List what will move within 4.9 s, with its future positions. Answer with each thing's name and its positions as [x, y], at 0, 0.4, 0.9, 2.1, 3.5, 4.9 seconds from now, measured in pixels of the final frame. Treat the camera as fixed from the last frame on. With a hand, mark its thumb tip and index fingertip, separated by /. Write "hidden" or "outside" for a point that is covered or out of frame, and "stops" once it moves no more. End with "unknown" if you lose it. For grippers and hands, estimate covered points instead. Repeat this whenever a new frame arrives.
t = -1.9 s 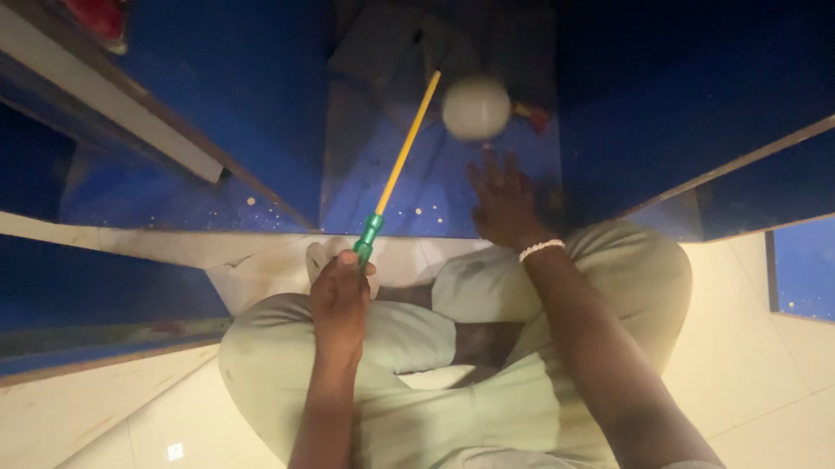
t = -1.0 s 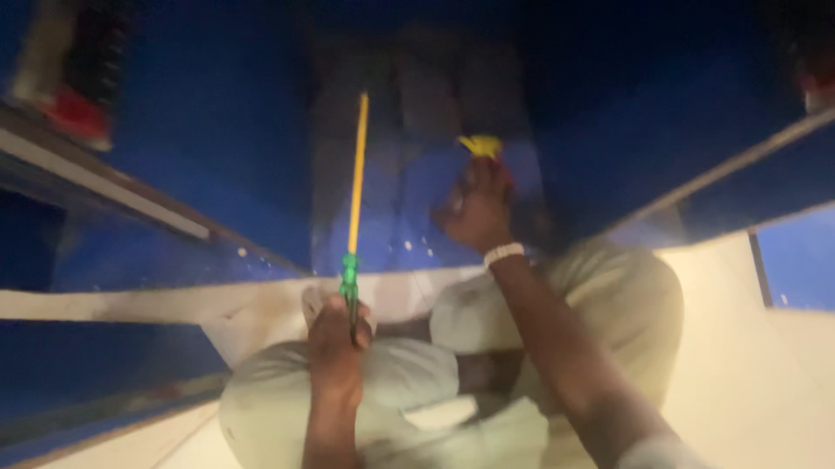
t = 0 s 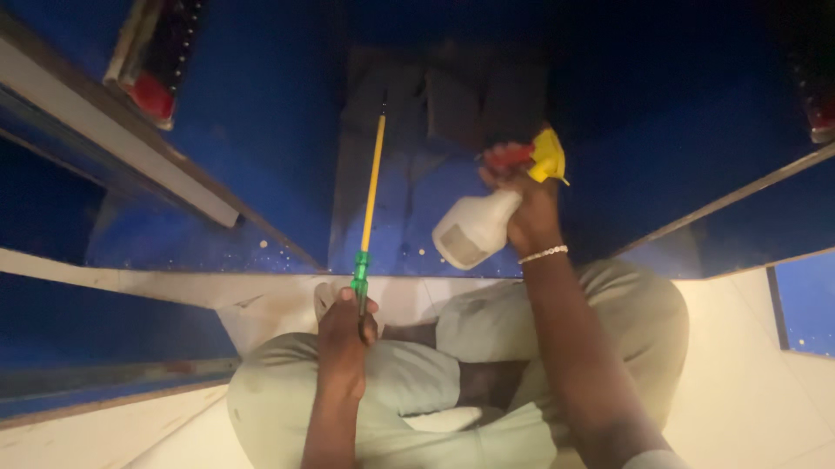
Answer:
long screwdriver with green handle and yellow shaft: [370, 211] [366, 210] [367, 214] [458, 193] [607, 6] outside
white spray bottle with yellow and red trigger: [493, 215] [487, 213] [485, 222] [537, 79] stops
left hand: [344, 292]/[370, 309] [340, 288]/[367, 307] [345, 290]/[367, 308] [350, 284]/[344, 268] [462, 137]/[404, 117] [463, 76]/[421, 27]
right hand: [507, 177]/[517, 144] [501, 178]/[520, 139] [502, 178]/[507, 151] [603, 89]/[561, 62] outside outside

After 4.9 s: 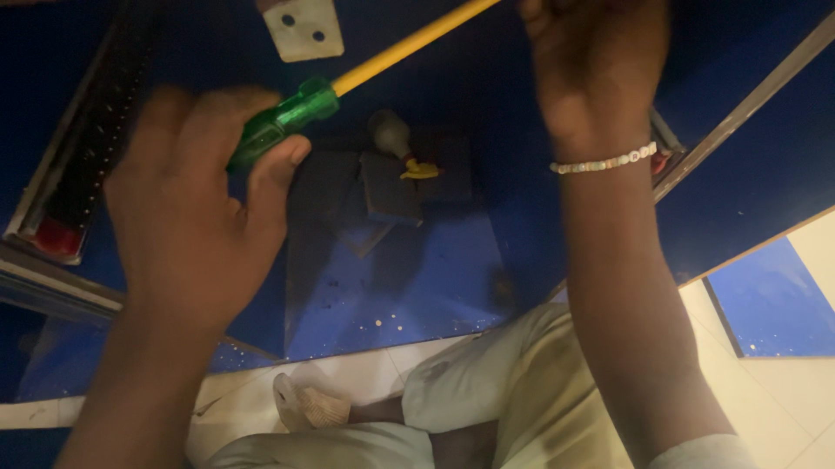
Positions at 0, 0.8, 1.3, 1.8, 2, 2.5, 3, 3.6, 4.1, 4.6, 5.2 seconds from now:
long screwdriver with green handle and yellow shaft: [391, 57] [382, 52] [389, 64] [403, 105] [406, 94] [379, 114] [361, 82] [362, 66] [398, 76] [369, 62] [359, 86]
left hand: [305, 142]/[262, 111] [295, 134]/[253, 116] [309, 148]/[274, 113] [320, 150]/[286, 195] [314, 133]/[302, 213] [274, 144]/[277, 215] [302, 144]/[242, 109] [301, 145]/[254, 82] [299, 134]/[283, 140] [270, 102]/[266, 162] [269, 131]/[258, 185]

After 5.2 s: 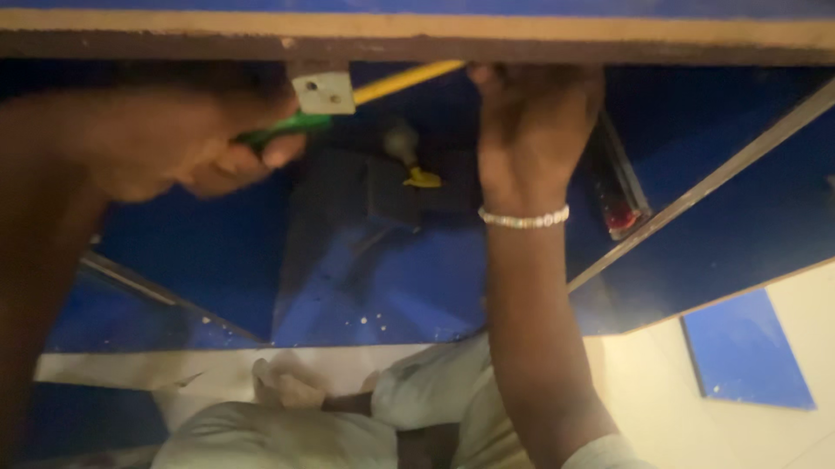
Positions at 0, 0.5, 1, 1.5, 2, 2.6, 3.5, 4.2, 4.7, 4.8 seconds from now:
long screwdriver with green handle and yellow shaft: [385, 87] [401, 99] [400, 90] [423, 91] [419, 75] [437, 69] [418, 63] [424, 97] [423, 97] [431, 103]
left hand: [296, 119]/[280, 168] [304, 140]/[304, 168] [290, 117]/[313, 164] [311, 132]/[297, 116] [288, 81]/[286, 86] [167, 64]/[229, 17] [219, 69]/[244, 51] [255, 119]/[264, 45] [211, 129]/[239, 77] [225, 137]/[255, 89]
right hand: [575, 44]/[544, 28] [607, 20]/[571, 9] [565, 24]/[531, 29] [491, 68]/[470, 70] [452, 68]/[446, 48] [268, 138]/[265, 117] [270, 135]/[248, 100] [290, 167]/[278, 146] [292, 166]/[261, 152] [294, 167]/[282, 152]

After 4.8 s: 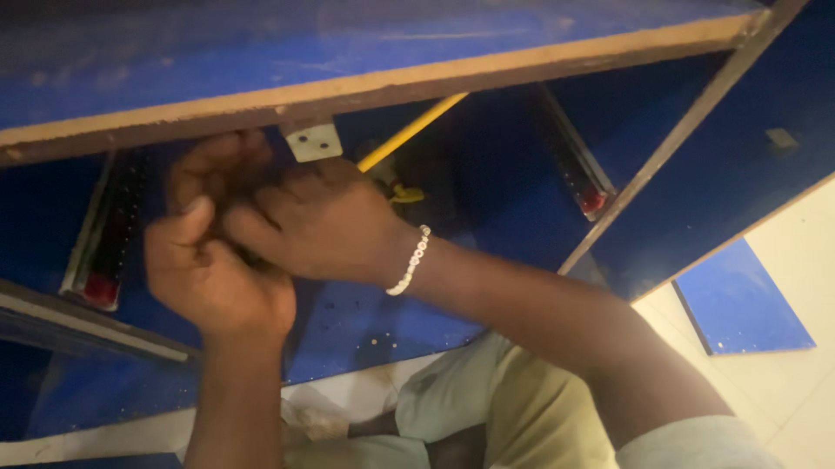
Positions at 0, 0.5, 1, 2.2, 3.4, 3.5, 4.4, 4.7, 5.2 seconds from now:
long screwdriver with green handle and yellow shaft: [394, 141] [389, 138] [393, 114] hidden [231, 156] [252, 151] [225, 152] [208, 151] [278, 136]
left hand: [195, 204]/[220, 153] [139, 206]/[201, 144] [191, 175]/[207, 131] [257, 176]/[213, 127] [154, 132]/[175, 157] [208, 158]/[179, 152] [151, 141]/[179, 167] [112, 107]/[179, 156] [174, 135]/[210, 193]
right hand: [269, 220]/[255, 207] [260, 215]/[230, 203] [276, 209]/[252, 192] [466, 90]/[444, 72] [506, 75]/[485, 61] [511, 72]/[489, 59] [528, 55]/[507, 49] [526, 51]/[503, 45] [563, 46]/[535, 33]

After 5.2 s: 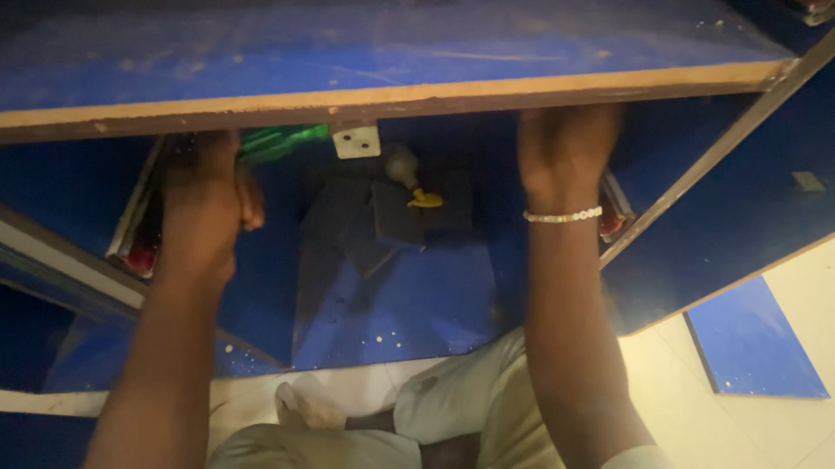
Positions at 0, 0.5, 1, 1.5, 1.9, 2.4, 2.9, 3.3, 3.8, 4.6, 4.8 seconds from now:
long screwdriver with green handle and yellow shaft: [317, 133] [392, 136] [350, 241] [344, 340] [380, 214] [401, 135] [389, 131] [389, 128] [409, 145] [394, 134] [399, 140]
left hand: [224, 124]/[249, 180] [251, 161]/[267, 201] [218, 266]/[237, 289] [247, 406]/[268, 407] [262, 288]/[263, 273] [274, 208]/[254, 187] [255, 201]/[237, 184] [253, 195]/[234, 173] [307, 182]/[286, 219] [302, 153]/[307, 190] [327, 197]/[293, 149]
right hand: [601, 71]/[574, 55] [627, 66]/[595, 47] [547, 153]/[511, 157] [448, 240]/[444, 227] [550, 108]/[522, 100] [662, 48]/[626, 31] [659, 63]/[627, 49] [653, 59]/[627, 47] [625, 71]/[601, 56] [490, 116]/[464, 102] [501, 110]/[475, 99]

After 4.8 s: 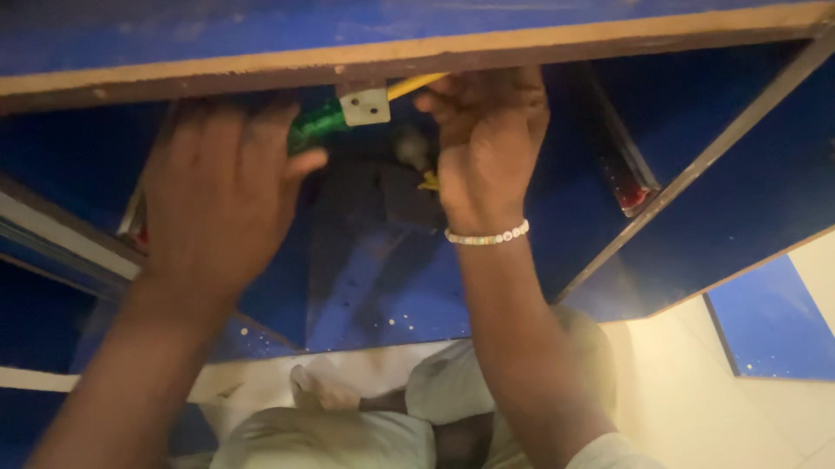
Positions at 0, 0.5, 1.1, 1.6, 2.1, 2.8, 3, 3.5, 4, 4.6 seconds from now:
long screwdriver with green handle and yellow shaft: [404, 87] [406, 102] [398, 99] [330, 110] [334, 97] [330, 101] [343, 97] [412, 86] [423, 93] [432, 94]
left hand: [331, 152]/[290, 101] [303, 113]/[319, 165] [242, 79]/[264, 118] [273, 132]/[253, 109] [227, 101]/[262, 116] [222, 77]/[259, 123] [236, 124]/[248, 132] [237, 92]/[266, 131] [281, 144]/[253, 142] [286, 137]/[283, 141]
right hand: [514, 49]/[485, 39] [428, 90]/[425, 69] [427, 71]/[416, 63] [420, 79]/[422, 68] [435, 64]/[436, 52] [405, 98]/[414, 69] [427, 70]/[422, 71] [367, 109]/[364, 81] [382, 106]/[385, 90] [412, 92]/[406, 93]

